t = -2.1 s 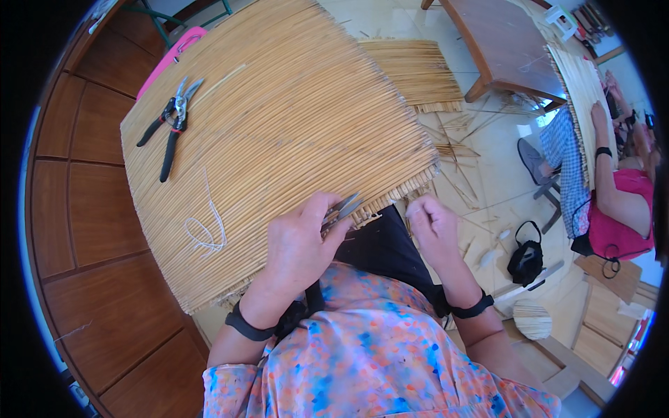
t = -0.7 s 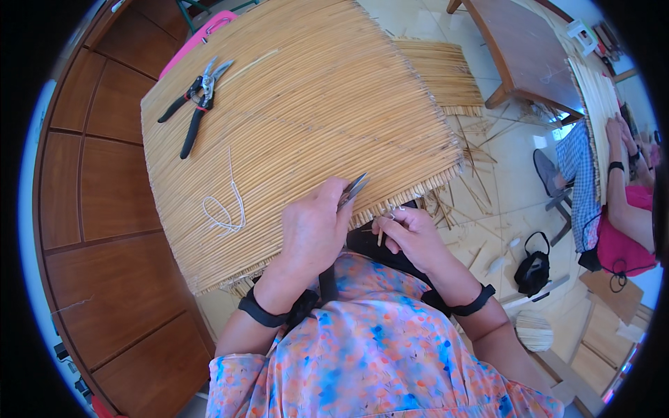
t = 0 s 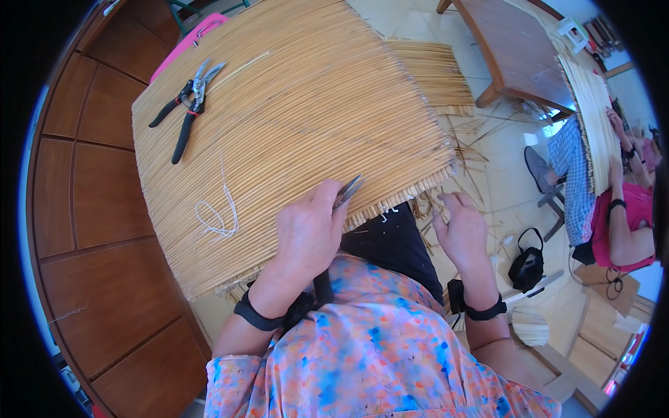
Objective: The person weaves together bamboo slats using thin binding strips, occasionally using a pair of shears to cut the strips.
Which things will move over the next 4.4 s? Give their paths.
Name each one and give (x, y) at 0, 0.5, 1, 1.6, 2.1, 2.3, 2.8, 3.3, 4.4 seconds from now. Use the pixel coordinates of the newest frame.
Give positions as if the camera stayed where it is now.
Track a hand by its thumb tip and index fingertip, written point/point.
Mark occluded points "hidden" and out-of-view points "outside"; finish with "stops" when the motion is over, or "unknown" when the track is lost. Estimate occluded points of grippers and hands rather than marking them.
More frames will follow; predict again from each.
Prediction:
small metal thread snips: (347, 193) (344, 193) (346, 195) (372, 203) (374, 200) (386, 196) (383, 193) (330, 190) (370, 244)
left hand: (346, 202)/(338, 194) (341, 200)/(336, 192) (343, 201)/(337, 192) (367, 221)/(359, 200) (374, 218)/(363, 194) (378, 215)/(371, 192) (377, 213)/(370, 191) (336, 199)/(323, 186) (355, 255)/(355, 241)
right hand: (434, 215)/(437, 207) (381, 221)/(380, 221) (381, 219)/(380, 220) (384, 236)/(381, 241) (416, 207)/(418, 200) (391, 203)/(390, 204) (408, 225)/(407, 222) (423, 202)/(424, 201) (367, 210)/(366, 222)

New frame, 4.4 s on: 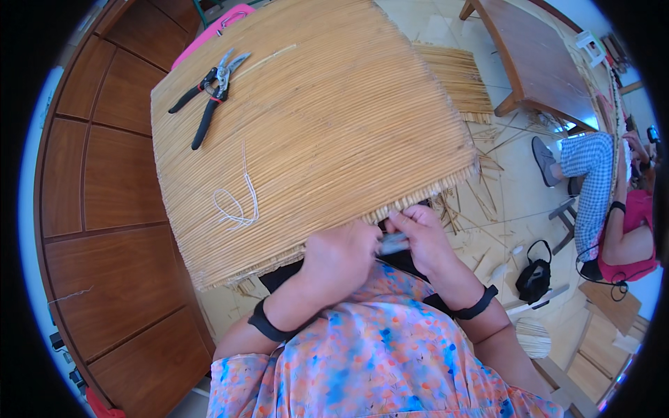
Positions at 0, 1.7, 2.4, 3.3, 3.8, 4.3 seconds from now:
small metal thread snips: (389, 245) (361, 209) (350, 202) (348, 199) (335, 205) (284, 243)
left hand: (372, 254)/(375, 241) (366, 209)/(367, 203) (358, 211)/(348, 194) (354, 204)/(347, 191) (344, 209)/(336, 192) (284, 245)/(284, 234)
right hand: (388, 209)/(385, 222) (409, 215)/(414, 213) (399, 207)/(394, 209) (391, 200)/(393, 207) (389, 199)/(388, 211) (370, 213)/(368, 229)

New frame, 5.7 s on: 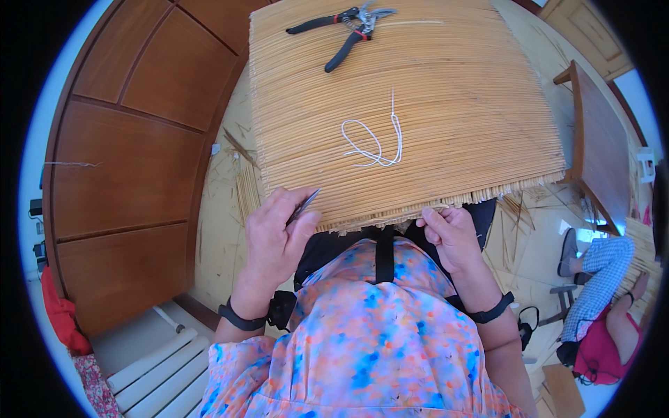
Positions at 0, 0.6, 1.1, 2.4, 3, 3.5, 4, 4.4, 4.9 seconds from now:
small metal thread snips: (302, 207) (352, 246) (345, 249) (353, 264) (361, 234) (372, 235) (373, 234) stops
left hand: (314, 211)/(311, 191) (342, 243)/(347, 233) (349, 249)/(339, 234) (348, 270)/(350, 249) (340, 233)/(347, 220) (349, 233)/(352, 224) (346, 228)/(350, 226) (356, 243)/(359, 223) (357, 231)/(361, 222)
right hand: (423, 207)/(418, 214) (434, 199)/(432, 209) (431, 202)/(418, 218) (373, 249)/(359, 237) (390, 248)/(380, 237) (415, 221)/(407, 207) (409, 212)/(408, 203) (403, 222)/(398, 207) (398, 222)/(395, 208)

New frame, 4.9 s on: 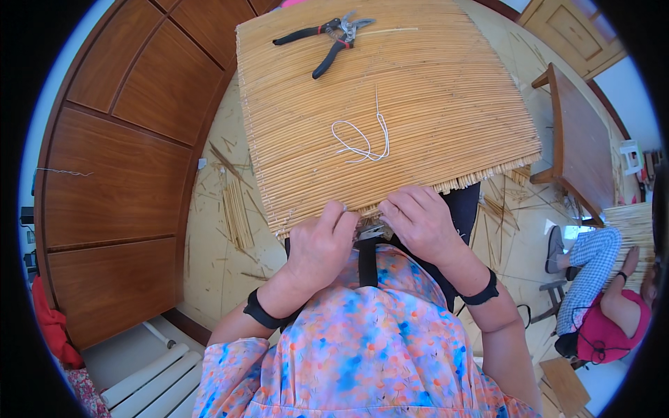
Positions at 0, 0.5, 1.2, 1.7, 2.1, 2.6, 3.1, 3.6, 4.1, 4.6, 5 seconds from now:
small metal thread snips: (369, 231) (371, 236) (315, 222) (335, 231) (343, 227) (346, 225) (321, 230) (344, 233) (321, 238) (332, 236) (331, 235)
left hand: (348, 228)/(352, 218) (352, 230)/(359, 215) (316, 238)/(310, 218) (328, 244)/(327, 227) (337, 238)/(332, 227) (339, 234)/(337, 227) (320, 241)/(315, 228) (336, 246)/(332, 233) (315, 251)/(315, 238) (325, 247)/(323, 234) (327, 246)/(322, 232)
right hand: (387, 219)/(384, 204) (387, 220)/(385, 205) (387, 221)/(386, 208) (375, 230)/(365, 214) (376, 232)/(367, 215) (364, 226)/(382, 231) (368, 232)/(369, 226) (373, 234)/(368, 221) (375, 232)/(366, 219) stops

